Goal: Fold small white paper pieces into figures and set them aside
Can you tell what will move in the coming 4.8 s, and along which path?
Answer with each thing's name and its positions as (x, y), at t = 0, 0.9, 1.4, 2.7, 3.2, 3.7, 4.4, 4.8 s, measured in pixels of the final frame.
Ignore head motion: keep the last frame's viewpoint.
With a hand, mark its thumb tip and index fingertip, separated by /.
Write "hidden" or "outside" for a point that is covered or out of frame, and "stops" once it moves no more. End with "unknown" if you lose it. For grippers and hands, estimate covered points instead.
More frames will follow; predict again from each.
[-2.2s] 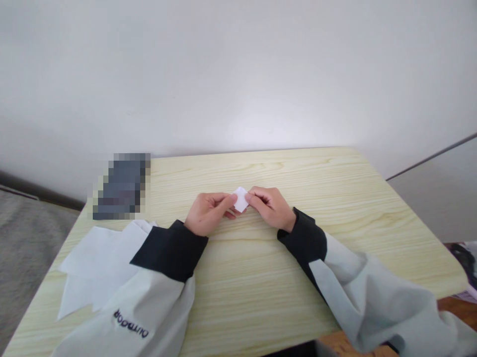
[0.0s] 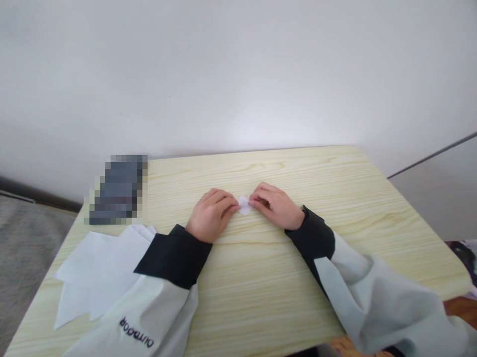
left hand: (239, 206)/(239, 207) (238, 205)/(238, 206) (237, 203)/(240, 199) (237, 201)/(239, 197) (234, 201)/(236, 194) (237, 202)/(237, 196) (238, 202)/(238, 203) (240, 205)/(240, 204)

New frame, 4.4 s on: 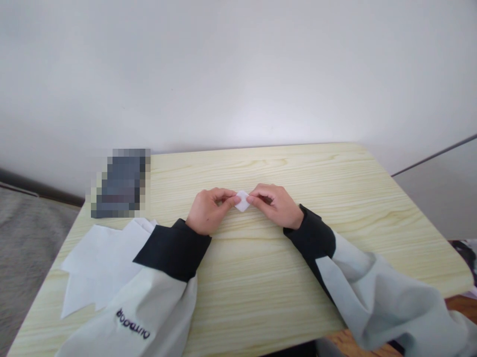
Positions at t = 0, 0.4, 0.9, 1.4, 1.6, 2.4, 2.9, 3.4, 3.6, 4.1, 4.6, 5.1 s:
left hand: (240, 198)/(240, 198) (243, 201)/(242, 199) (243, 198)/(244, 201) (244, 197)/(245, 197) (241, 197)/(243, 207) (243, 201)/(243, 205) (244, 200)/(244, 201) (243, 202)/(243, 207) (241, 196)/(241, 208) (242, 196)/(239, 204) (245, 204)/(243, 206) (240, 198)/(237, 193)
right hand: (248, 198)/(248, 204) (247, 203)/(248, 205) (249, 203)/(254, 209) (251, 199)/(254, 206) (251, 202)/(252, 208) (246, 210)/(255, 216) (249, 206)/(255, 213) (249, 204)/(250, 210) (251, 200)/(251, 206) (251, 199)/(251, 206) (252, 199)/(250, 200) (250, 205)/(252, 206)

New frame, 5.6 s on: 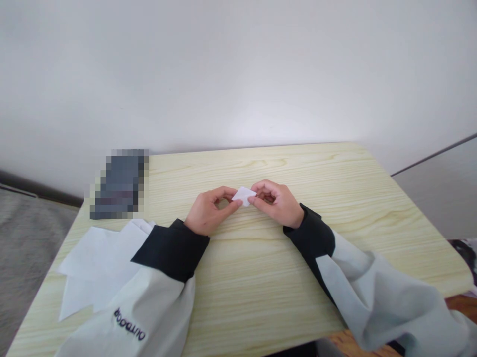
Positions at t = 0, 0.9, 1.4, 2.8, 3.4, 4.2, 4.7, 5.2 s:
right hand: (250, 201)/(250, 197) (249, 201)/(251, 208) (248, 203)/(251, 210) (249, 196)/(247, 198) (249, 196)/(247, 198) (248, 195)/(244, 196) stops

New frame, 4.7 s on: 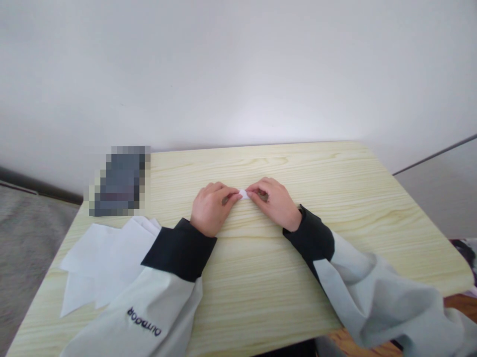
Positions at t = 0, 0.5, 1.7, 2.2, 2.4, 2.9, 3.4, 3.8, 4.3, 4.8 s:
small folded white paper: (244, 194) (244, 193) (241, 193) (242, 194) (244, 195) (244, 197) (243, 201) (244, 204) (247, 201) (245, 196)
left hand: (240, 195)/(239, 195) (239, 194)/(238, 190) (242, 195)/(242, 192) (241, 195)/(239, 195) (240, 192)/(239, 193) (241, 192)/(240, 194) (243, 195)/(242, 198) (245, 197)/(244, 202) stops
right hand: (249, 193)/(247, 194) (250, 192)/(247, 191) (247, 196)/(246, 198) (245, 197)/(249, 200) (245, 198)/(248, 203) (246, 200)/(251, 208) (247, 201)/(253, 209) (247, 200)/(253, 210) (246, 206)/(258, 212) (248, 201)/(249, 209)

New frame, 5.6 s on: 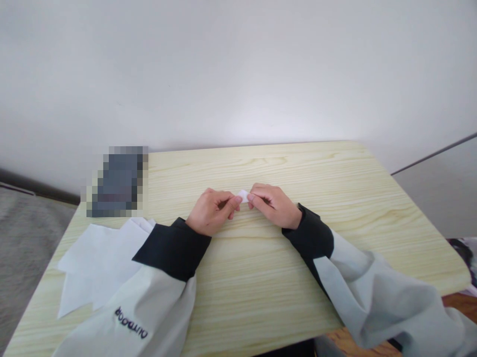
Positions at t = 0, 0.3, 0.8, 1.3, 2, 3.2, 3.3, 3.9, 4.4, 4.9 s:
small folded white paper: (244, 196) (243, 201) (243, 201) (244, 199) (243, 203) (242, 210) (242, 209) (245, 194) (243, 194) (241, 192)
left hand: (242, 198)/(237, 215) (243, 201)/(238, 216) (244, 203)/(238, 216) (242, 198)/(235, 213) (242, 198)/(237, 214) (244, 202)/(236, 216) (243, 200)/(236, 216) (242, 197)/(241, 207) (242, 199)/(246, 186) (242, 197)/(243, 186)
right hand: (248, 197)/(252, 211) (244, 206)/(250, 212) (246, 205)/(248, 214) (247, 207)/(252, 212) (246, 208)/(251, 215) (245, 209)/(254, 217) (246, 208)/(254, 216) (252, 195)/(255, 207) (250, 198)/(251, 211) (246, 201)/(250, 200)

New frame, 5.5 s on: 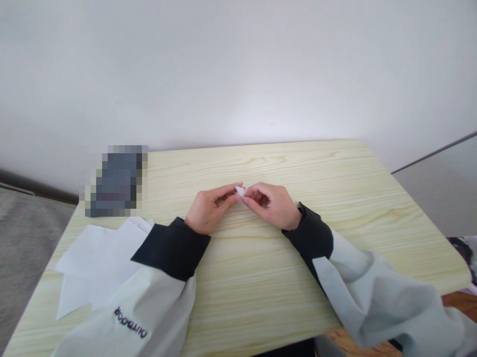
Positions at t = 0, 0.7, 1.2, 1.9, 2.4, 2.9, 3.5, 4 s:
left hand: (242, 197)/(243, 186) (244, 199)/(247, 189) (244, 199)/(242, 183) (245, 195)/(246, 204) (246, 198)/(248, 198) (244, 196)/(243, 191) (244, 195)/(240, 190) (242, 195)/(241, 194)
right hand: (245, 202)/(246, 200) (249, 200)/(245, 189) (249, 196)/(247, 195) (247, 201)/(243, 203) (248, 201)/(244, 203) (248, 199)/(244, 195) (246, 194)/(247, 191) (244, 195)/(243, 197)

